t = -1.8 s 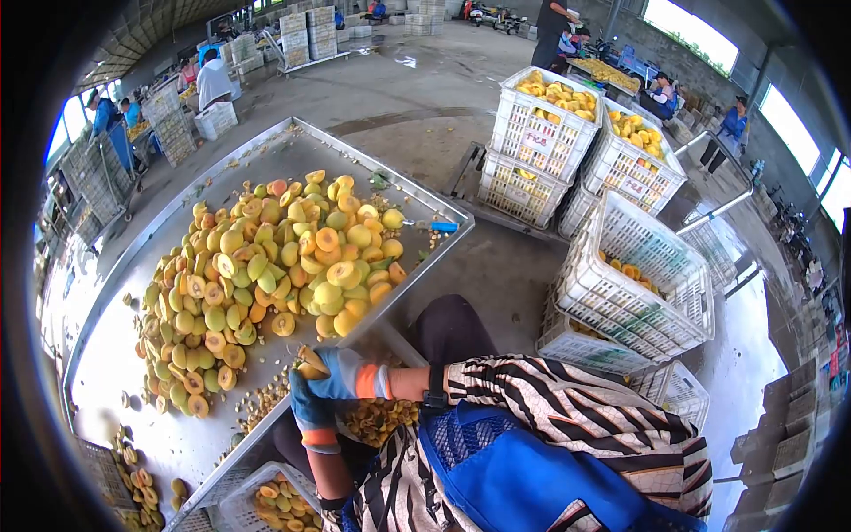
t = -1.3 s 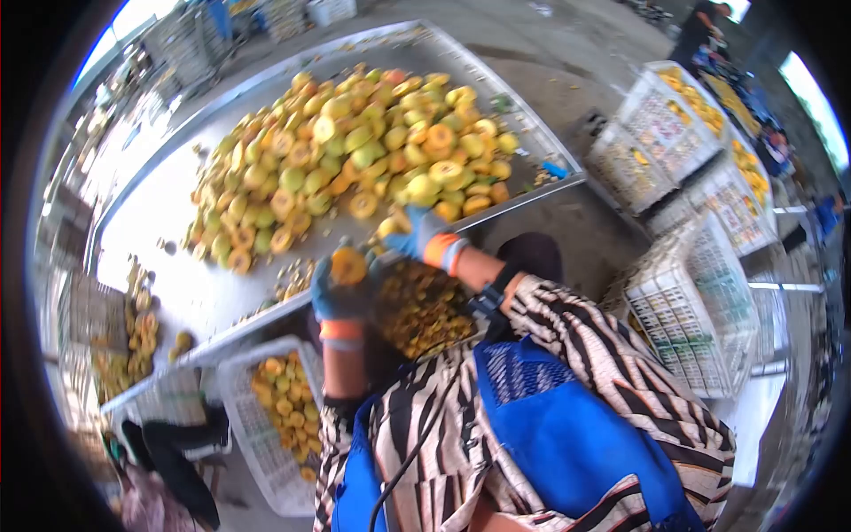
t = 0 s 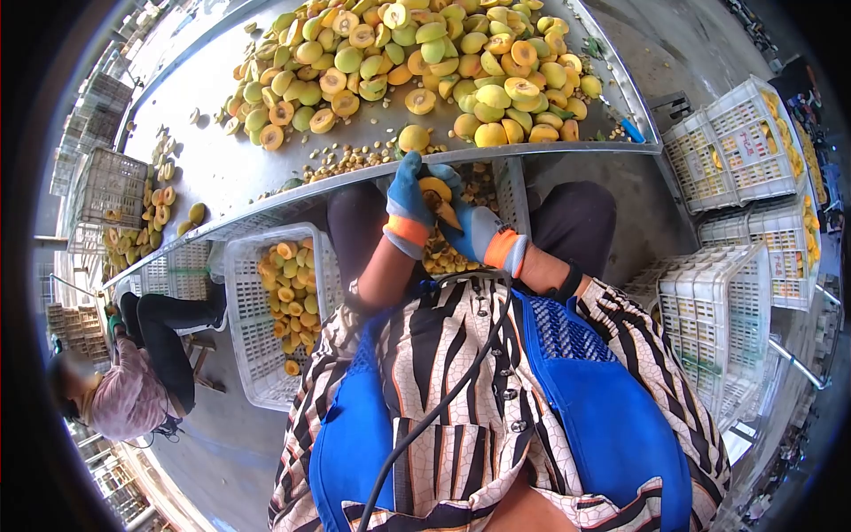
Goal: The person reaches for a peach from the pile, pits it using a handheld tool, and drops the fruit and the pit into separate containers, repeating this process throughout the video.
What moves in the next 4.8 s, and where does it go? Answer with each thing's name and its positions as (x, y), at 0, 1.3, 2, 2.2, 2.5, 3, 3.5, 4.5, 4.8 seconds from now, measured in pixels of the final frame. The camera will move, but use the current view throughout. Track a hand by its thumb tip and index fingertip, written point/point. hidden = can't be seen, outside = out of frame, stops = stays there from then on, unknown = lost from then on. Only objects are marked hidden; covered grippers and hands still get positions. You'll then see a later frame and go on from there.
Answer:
wooden-handled pitting tool: (447, 213) (467, 208) (494, 176) (455, 179) (461, 191) (464, 207) (461, 212) (460, 237) (469, 205)
yellow peach half: (415, 138) (419, 133) (390, 134) (418, 163) (431, 178) (452, 185) (451, 189) (416, 178) hidden
left hand: (413, 152)/(441, 167) (426, 139)/(419, 121) (380, 117)/(397, 106) (393, 140)/(417, 128) (422, 163)/(438, 142) (433, 149)/(458, 159) (430, 145)/(460, 166) (390, 143)/(407, 151) (293, 163)/(291, 155)
right hand: (442, 226)/(446, 212) (469, 224)/(477, 209) (483, 190)/(495, 186) (445, 191)/(459, 183) (450, 204)/(465, 195) (456, 221)/(462, 207) (447, 223)/(449, 227) (459, 249)/(463, 232) (477, 220)/(484, 211)

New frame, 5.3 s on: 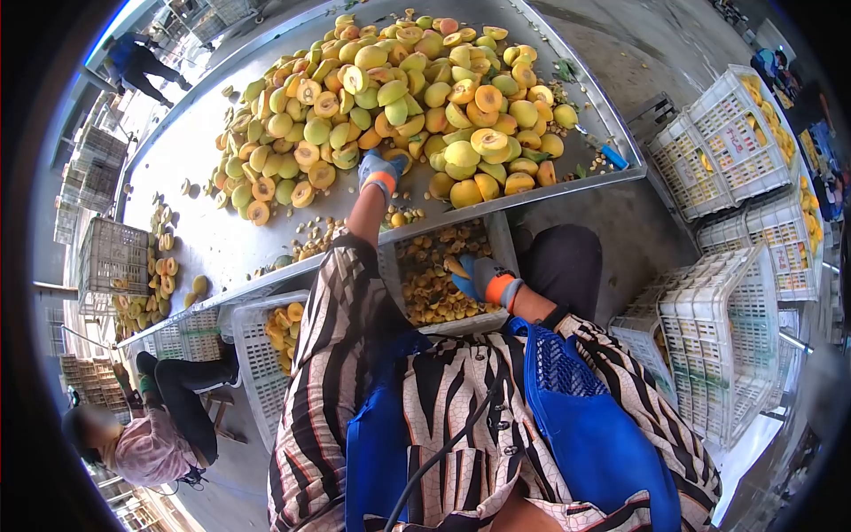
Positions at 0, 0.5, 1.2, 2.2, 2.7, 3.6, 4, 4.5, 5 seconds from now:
wooden-handled pitting tool: (455, 266) (446, 243) (440, 272) (430, 307) (451, 285) (469, 250) (441, 270) (438, 283) (455, 283)
yellow peach half: (396, 158) (393, 216) (415, 268) (416, 288) (317, 276) hidden hidden hidden hidden
yellow peach half: (441, 185) (441, 185) (441, 185) (441, 185) (441, 185) (418, 187) (413, 245) (423, 262) (437, 265)
left hand: (404, 157)/(382, 153) (369, 196)/(392, 189) (410, 244)/(418, 238) (397, 243)/(423, 279) (308, 255)/(311, 251) (420, 175)/(426, 165) (382, 227)/(412, 223) (400, 248)/(426, 244) (437, 259)/(446, 252)
right hand: (454, 280)/(462, 271) (441, 257)/(453, 251) (434, 286)/(443, 271) (425, 334)/(434, 333) (449, 301)/(457, 290) (457, 270)/(466, 260) (436, 284)/(447, 272) (437, 298)/(447, 282) (458, 296)/(465, 282)

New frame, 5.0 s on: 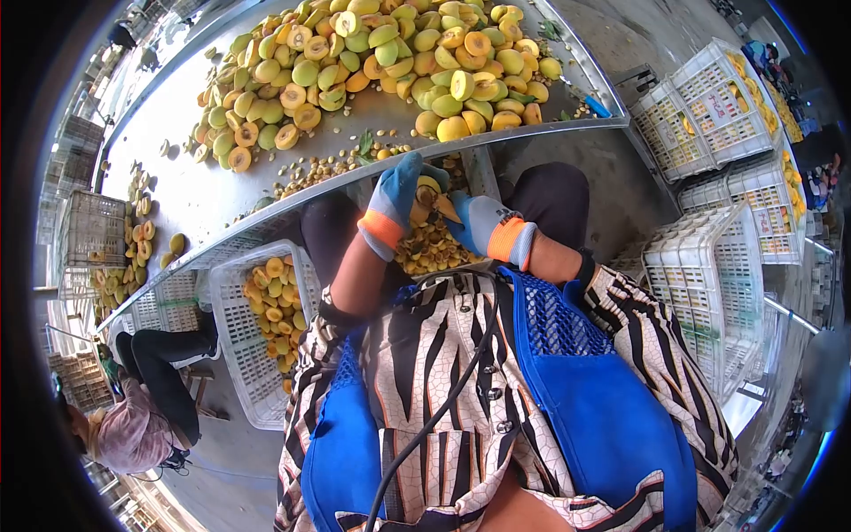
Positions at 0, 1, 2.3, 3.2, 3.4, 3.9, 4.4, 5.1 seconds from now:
wooden-handled pitting tool: (445, 207) (433, 202) (437, 217) (448, 192) (459, 189) (460, 187) (454, 178) (418, 202)
yellow peach half: (428, 122) (428, 122) (428, 122) (428, 122) (428, 122) (399, 128) (382, 156) (394, 190)
left hand: (430, 175)/(438, 170) (388, 147)/(426, 158) (403, 149)/(443, 169) (313, 156)/(304, 147) (419, 124)/(401, 108) (409, 134)/(394, 114) (356, 139)/(384, 127) (365, 162)/(399, 157)
right hand: (449, 220)/(456, 208) (420, 224)/(426, 235) (426, 244)/(436, 251) (440, 209)/(448, 221) (448, 202)/(452, 213) (447, 203)/(454, 213) (442, 196)/(449, 201) (407, 221)/(422, 214)

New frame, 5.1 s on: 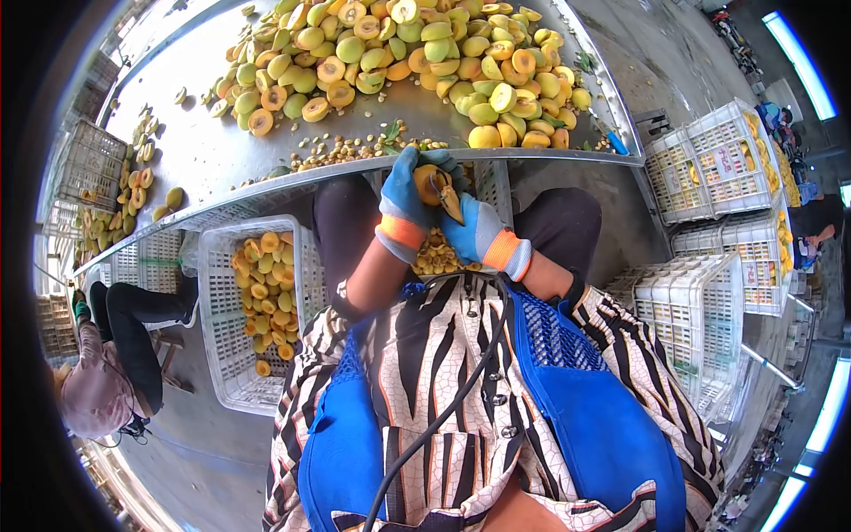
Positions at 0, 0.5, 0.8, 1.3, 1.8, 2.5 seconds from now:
wooden-handled pitting tool: (449, 201) (452, 202) (451, 207) (452, 215) (454, 220) (465, 208)
yellow peach half: (429, 184) (431, 184) (434, 188) (440, 197) (445, 197) (407, 177)
left hand: (410, 150)/(444, 152) (403, 146)/(443, 156) (407, 150)/(444, 163) (420, 156)/(450, 176) (430, 151)/(458, 183) (384, 133)/(421, 163)
right hand: (437, 217)/(451, 213) (441, 215)/(453, 208) (441, 221)/(450, 211) (446, 228)/(447, 208) (439, 234)/(445, 233) (465, 239)/(470, 242)

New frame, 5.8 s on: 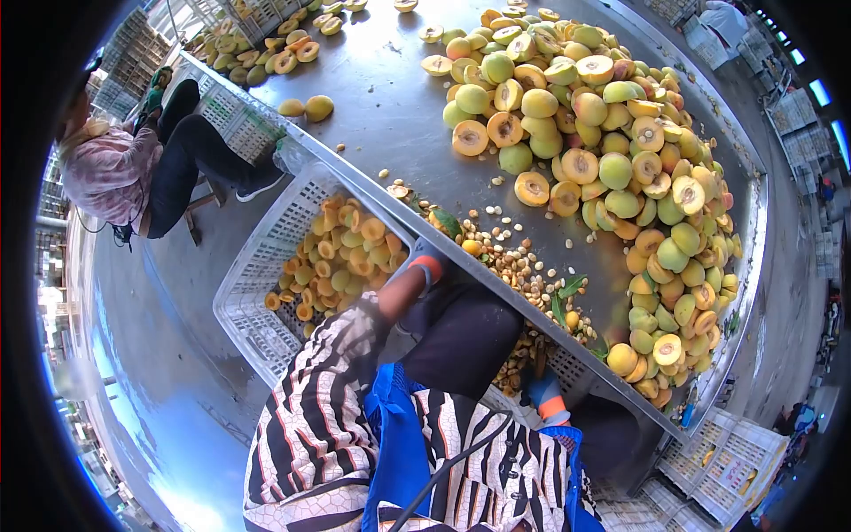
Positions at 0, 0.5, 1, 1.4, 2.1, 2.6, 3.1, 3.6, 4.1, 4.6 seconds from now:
wooden-handled pitting tool: (539, 363) (543, 375) (537, 381) (528, 374) (544, 390) (572, 407) (588, 422) (568, 434) (555, 437) (544, 437)
yellow peach half: (532, 189) (532, 189) (532, 189) (532, 189) (532, 189) (535, 186) (555, 275) (565, 404) (560, 431) (559, 439)
white plastic basket of pitted peach halves: hidden (297, 293) (320, 275) (333, 278) stops
right hand: (523, 368)/(526, 368) (529, 380)/(530, 386) (522, 384)/(524, 391) (512, 377)/(513, 383) (526, 394)/(528, 401) (557, 412)/(557, 417) (573, 429)/(573, 424) (554, 441)/(570, 435) (544, 445)/(561, 430) (526, 446)/(531, 439)

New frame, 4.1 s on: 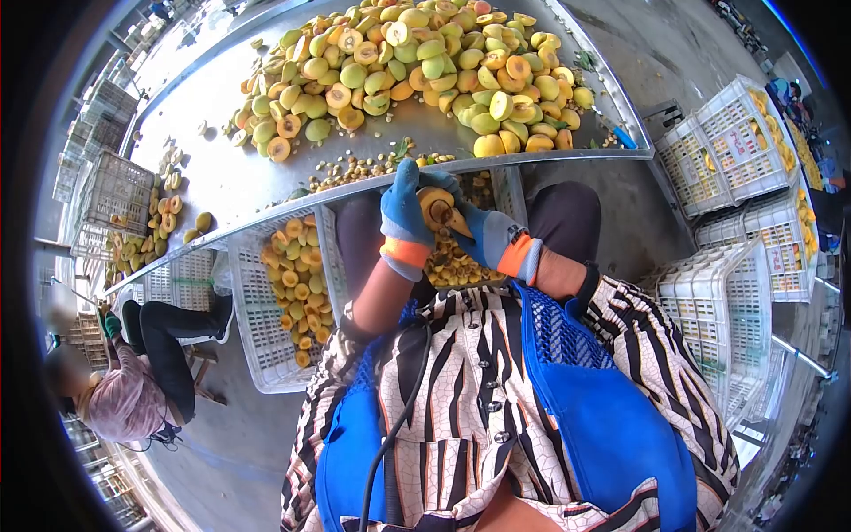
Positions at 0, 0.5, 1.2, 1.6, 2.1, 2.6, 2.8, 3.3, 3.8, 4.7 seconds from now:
wooden-handled pitting tool: (455, 221) (458, 234) (450, 239) (453, 241) (474, 203) outside outside (400, 21) (387, 54) (487, 174)
heap of peach halves: (415, 70) (415, 70) (415, 70) (415, 70) (415, 70) (415, 70) (372, 73) (388, 84) (379, 95) (381, 83)
left hand: (406, 164)/(437, 176) (424, 165)/(455, 191) (424, 165)/(446, 200) (429, 166)/(444, 196) (248, 252)/(260, 258) (286, 35)/(275, 37) (344, 10)/(329, 12) (349, 41)/(340, 34) (344, 82)/(334, 73) (379, 141)/(397, 138)
right hand: (452, 234)/(454, 212) (450, 252)/(456, 247) (450, 264)/(459, 267) (462, 263)/(469, 267) (470, 217)/(478, 218) (430, 5)/(438, 3) (412, 4)/outside (394, 28)/(396, 20) (385, 59)/(389, 48) (474, 187)/(478, 190)

